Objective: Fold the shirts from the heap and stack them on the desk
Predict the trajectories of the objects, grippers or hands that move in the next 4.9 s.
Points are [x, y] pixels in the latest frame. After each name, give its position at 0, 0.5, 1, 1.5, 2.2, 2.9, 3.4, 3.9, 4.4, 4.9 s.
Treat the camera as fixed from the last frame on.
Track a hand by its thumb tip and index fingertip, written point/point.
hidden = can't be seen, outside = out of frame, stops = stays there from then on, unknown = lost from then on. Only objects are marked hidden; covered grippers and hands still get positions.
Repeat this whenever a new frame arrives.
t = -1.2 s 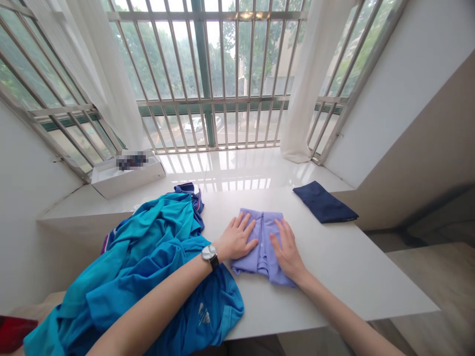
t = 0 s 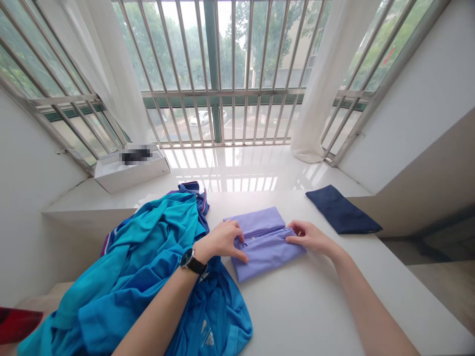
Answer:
lavender shirt: [263, 241] [263, 242] [263, 240] [264, 235] [261, 238] [262, 237] [262, 231] [265, 236] [262, 238] [258, 238]
left hand: [249, 263]/[244, 244] [243, 260]/[239, 254] [241, 246]/[238, 247] [270, 250]/[266, 231] [264, 241]/[261, 233] [263, 241]/[261, 222] [261, 233]/[263, 218] [262, 235]/[264, 224] [248, 235]/[260, 226] [236, 235]/[237, 237]
right hand: [284, 238]/[289, 236] [287, 236]/[287, 234] [286, 232]/[288, 235] [284, 231]/[288, 236] [279, 227]/[292, 243] [284, 232]/[297, 241] [274, 236]/[274, 232] [266, 240]/[263, 233] [276, 226]/[275, 220] [273, 232]/[270, 226]

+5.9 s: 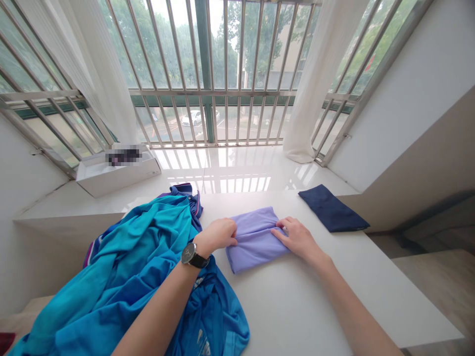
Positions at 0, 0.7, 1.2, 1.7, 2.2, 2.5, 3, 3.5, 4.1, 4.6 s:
left hand: [235, 241]/[232, 240] [265, 240]/[264, 225] [258, 238]/[264, 224] [258, 238]/[264, 225] [258, 238]/[264, 225] [258, 238]/[264, 225] [259, 238]/[264, 225] [258, 238]/[264, 225] [258, 238]/[264, 225] [259, 237]/[261, 220]
right hand: [273, 229]/[276, 228] [271, 227]/[275, 229] [290, 237]/[291, 240] [288, 237]/[287, 239] [289, 240]/[292, 239] [287, 243]/[292, 244] [281, 245]/[284, 245] [282, 235]/[286, 238] [283, 237]/[287, 239] [265, 233]/[260, 220]

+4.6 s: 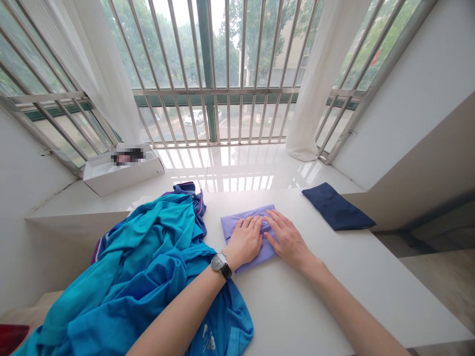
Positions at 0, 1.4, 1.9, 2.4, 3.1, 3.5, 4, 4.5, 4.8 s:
lavender shirt: [258, 235] [270, 277] [288, 314] [288, 311] [282, 296] [280, 292] [280, 287] [258, 237] [256, 239]
left hand: [262, 235]/[264, 219] outside/[278, 285] outside/[298, 343] [301, 318]/[286, 319] [264, 283]/[256, 255] [256, 274]/[254, 265] [259, 275]/[255, 263] [242, 232]/[247, 221] [243, 232]/[250, 222]
right hand: [269, 231]/[263, 218] [291, 302]/[281, 268] [331, 355]/[301, 330] [318, 320]/[317, 336] [296, 281]/[295, 288] [294, 274]/[291, 281] [291, 269]/[294, 280] [270, 219]/[269, 211] [250, 224]/[247, 223]

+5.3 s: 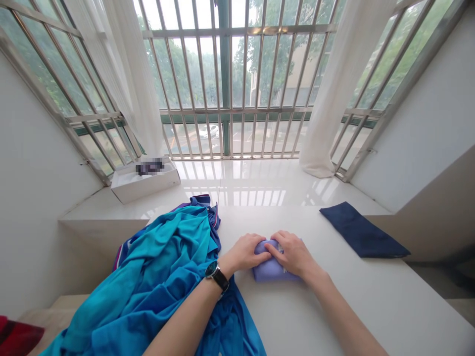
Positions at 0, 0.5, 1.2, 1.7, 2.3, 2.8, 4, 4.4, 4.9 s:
left hand: [271, 255]/[270, 245] [272, 258]/[271, 247] [273, 262]/[269, 247] stops

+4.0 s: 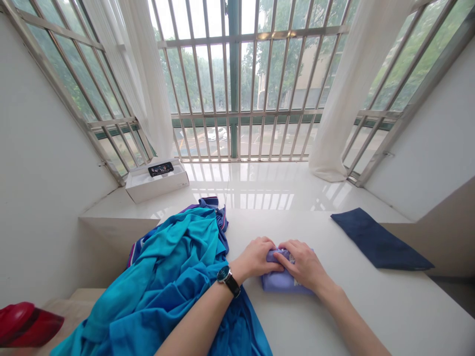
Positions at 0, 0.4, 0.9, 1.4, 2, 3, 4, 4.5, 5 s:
lavender shirt: [284, 271] [285, 272] [285, 272] [285, 272] [285, 272] [285, 272] [288, 274] [290, 273] [294, 273]
left hand: [285, 271]/[278, 255] [284, 266]/[279, 256] [284, 269]/[280, 257] [284, 270]/[280, 257] [283, 269]/[282, 254] [281, 263]/[278, 259] [278, 254]/[278, 254] [278, 254]/[277, 253] [283, 254]/[287, 252]
right hand: [276, 254]/[278, 253] [277, 252]/[279, 253] [277, 253]/[281, 256] [276, 253]/[284, 260] [276, 254]/[284, 259] [277, 251]/[283, 258] [281, 250]/[286, 258] [284, 247]/[289, 258] [285, 248]/[288, 254]

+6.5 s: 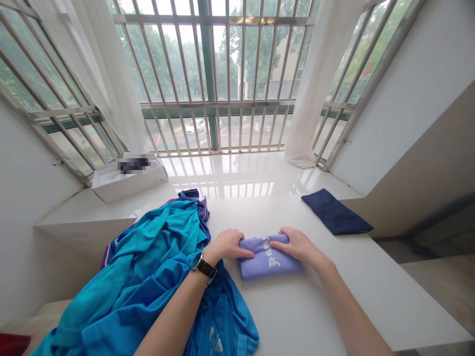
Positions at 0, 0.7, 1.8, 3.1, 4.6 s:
lavender shirt: [268, 256] [269, 257] [266, 258] [334, 209] [316, 200]
left hand: [254, 256]/[242, 248] [261, 243]/[249, 235] [257, 232]/[249, 224] [260, 234]/[255, 228] [266, 252]/[266, 239]
right hand: [272, 241]/[279, 239] [273, 249]/[287, 249] [257, 236]/[262, 242] [336, 196]/[338, 201] [304, 197]/[315, 190]

